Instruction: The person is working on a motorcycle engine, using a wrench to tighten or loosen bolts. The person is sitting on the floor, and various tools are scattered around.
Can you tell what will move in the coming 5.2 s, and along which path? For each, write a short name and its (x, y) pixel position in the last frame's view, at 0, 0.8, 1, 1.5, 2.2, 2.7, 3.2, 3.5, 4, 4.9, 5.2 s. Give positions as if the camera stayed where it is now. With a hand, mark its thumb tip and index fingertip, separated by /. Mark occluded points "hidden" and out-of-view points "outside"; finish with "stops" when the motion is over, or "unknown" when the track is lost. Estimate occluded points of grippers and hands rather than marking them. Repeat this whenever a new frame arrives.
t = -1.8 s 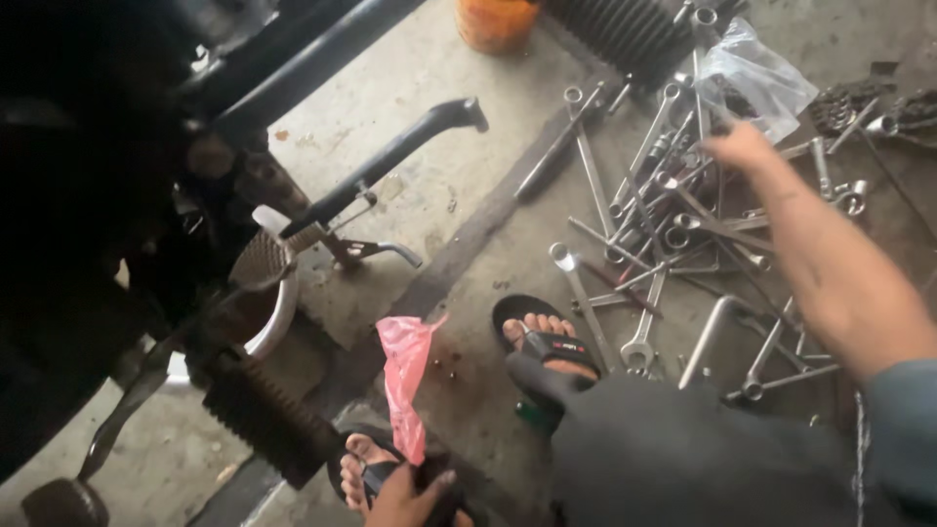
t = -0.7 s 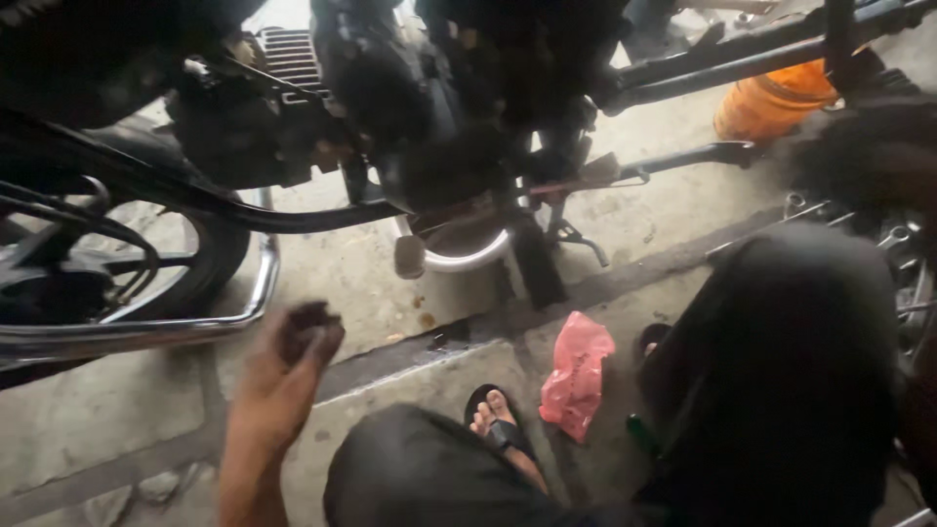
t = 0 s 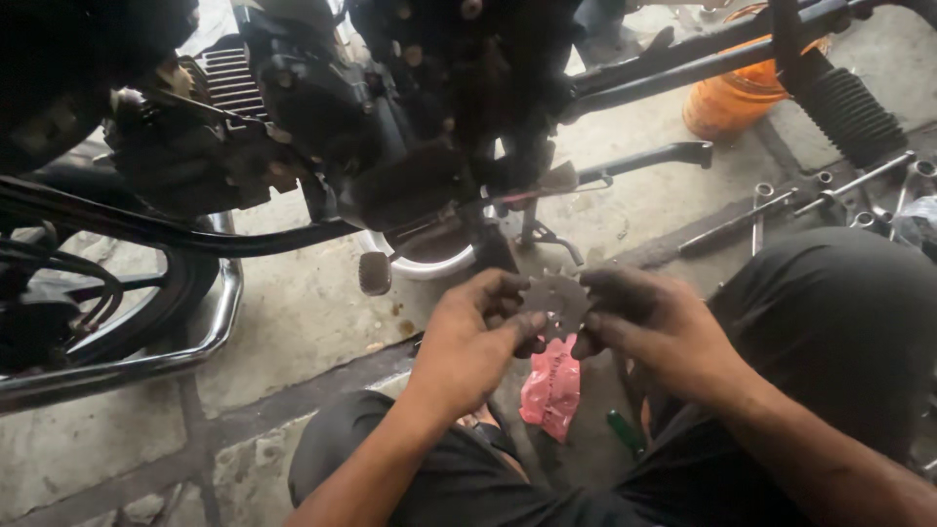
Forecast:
small metal sprocket: (555, 305) (609, 232) (608, 212) (503, 206) (471, 200) (473, 215) (489, 234) (488, 238) (488, 223) (494, 223) (494, 229)
left hand: (540, 321)/(538, 294) (584, 245)/(586, 218) (583, 225)/(585, 198) (517, 206)/(513, 177) (493, 190)/(479, 168) (494, 203)/(482, 191) (507, 227)/(494, 210) (508, 233)/(493, 210) (501, 226)/(489, 211) (501, 230)/(489, 210) (503, 236)/(490, 212)
right hand: (591, 325)/(573, 285) (656, 236)/(635, 209) (643, 227)/(638, 186) (530, 216)/(558, 141) (510, 149)/(550, 104) (484, 122)/(533, 88) (478, 123)/(533, 82) (474, 117)/(531, 76) (486, 129)/(506, 89) (497, 129)/(537, 80) (491, 133)/(538, 79)

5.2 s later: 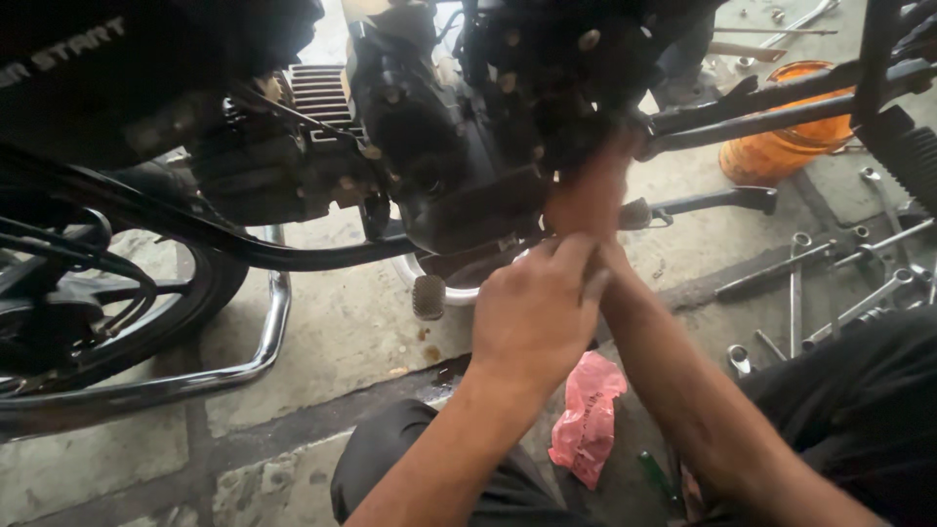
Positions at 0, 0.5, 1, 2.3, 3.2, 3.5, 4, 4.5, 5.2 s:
small metal sprocket: (593, 266) (554, 298) (509, 335) (634, 234) (651, 217) (600, 232) (543, 242) (529, 258) (540, 261)
left hand: (605, 275)/(589, 249) (602, 273)/(581, 253) (543, 317)/(521, 284) (672, 228)/(665, 208) (662, 228)/(660, 209) (627, 221)/(616, 190) (584, 218)/(569, 201) (568, 232)/(551, 220) (583, 236)/(567, 221)
right hand: (554, 163)/(611, 114) (546, 147)/(599, 107) (599, 309)/(600, 308) (718, 212)/(687, 210) (692, 222)/(650, 190) (630, 187)/(617, 166) (577, 140)/(589, 138) (583, 141)/(612, 124) (572, 141)/(610, 117)

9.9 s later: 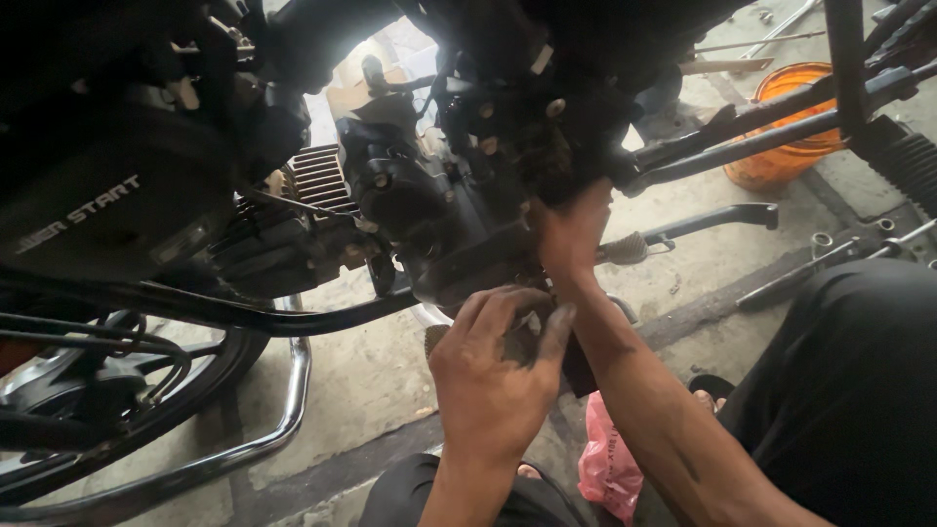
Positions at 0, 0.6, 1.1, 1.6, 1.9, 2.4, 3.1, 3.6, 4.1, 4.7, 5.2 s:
small metal sprocket: (526, 331) (527, 329) (523, 328) (522, 330) (521, 329) (522, 330) (520, 331) (520, 331) (524, 327) (554, 278) (619, 243)
left hand: (566, 312)/(541, 301) (565, 312)/(540, 299) (564, 310)/(539, 299) (560, 313)/(533, 301) (558, 313)/(532, 301) (558, 314)/(534, 301) (557, 310)/(533, 300) (559, 310)/(534, 298) (558, 303)/(539, 296) (572, 269)/(559, 251) (634, 236)/(611, 209)
right hand: (530, 199)/(590, 172) (531, 200)/(599, 167) (533, 200)/(596, 166) (544, 199)/(581, 169) (549, 195)/(580, 173) (553, 190)/(567, 172) (553, 191)/(584, 164) (553, 189)/(580, 168) (556, 192)/(578, 173) (567, 224)/(584, 205) (639, 223)/(629, 207)

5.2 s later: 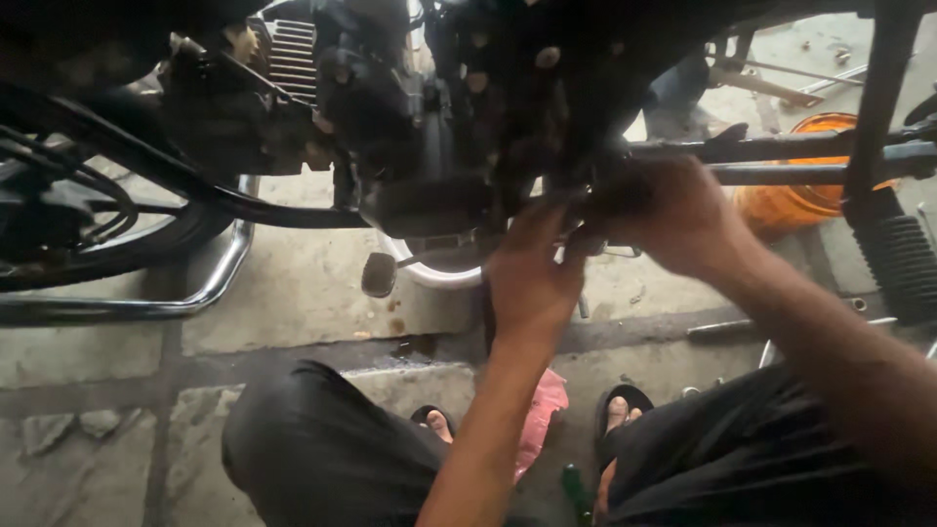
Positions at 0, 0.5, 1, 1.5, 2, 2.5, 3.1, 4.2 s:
small metal sprocket: (565, 234) (533, 169) (535, 165) (531, 165) (535, 160) (536, 162) (539, 168) (533, 163)
left hand: (584, 232)/(570, 196) (550, 166)/(529, 166) (553, 154)/(535, 159) (551, 160)/(530, 163) (553, 157)/(534, 159) (555, 155)/(535, 157) (557, 160)/(529, 161) (555, 167)/(521, 163)
right hand: (597, 222)/(595, 202) (666, 210)/(662, 155) (676, 221)/(668, 184) (679, 225)/(664, 186) (662, 211)/(647, 170) (643, 196)/(632, 163) (641, 173)/(620, 144) (639, 181)/(620, 151)

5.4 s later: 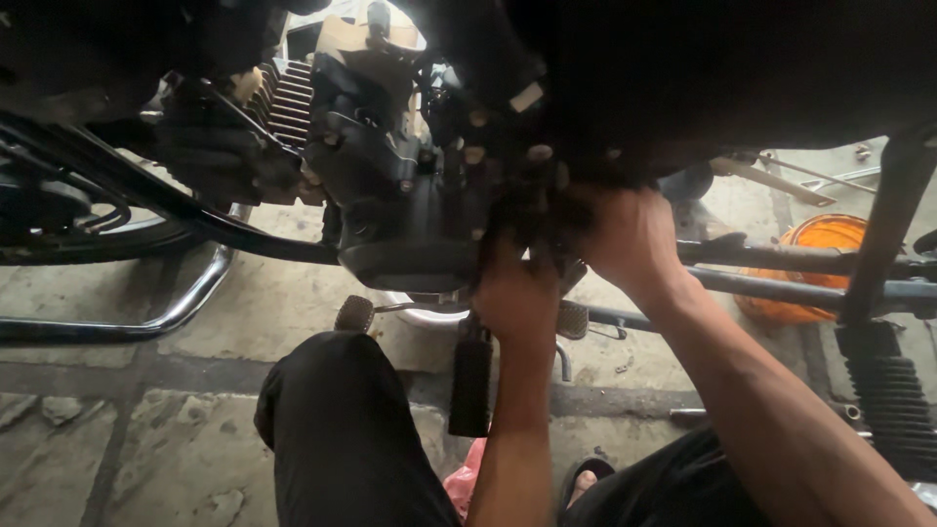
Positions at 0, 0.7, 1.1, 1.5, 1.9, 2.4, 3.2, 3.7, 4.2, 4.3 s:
left hand: (540, 237)/(513, 220) (558, 225)/(525, 218) (559, 226)/(512, 212) (573, 238)/(507, 211) (581, 250)/(510, 213) (573, 236)/(507, 222) (573, 244)/(508, 222) (547, 238)/(516, 215) (558, 237)/(522, 219) (554, 234)/(524, 215)

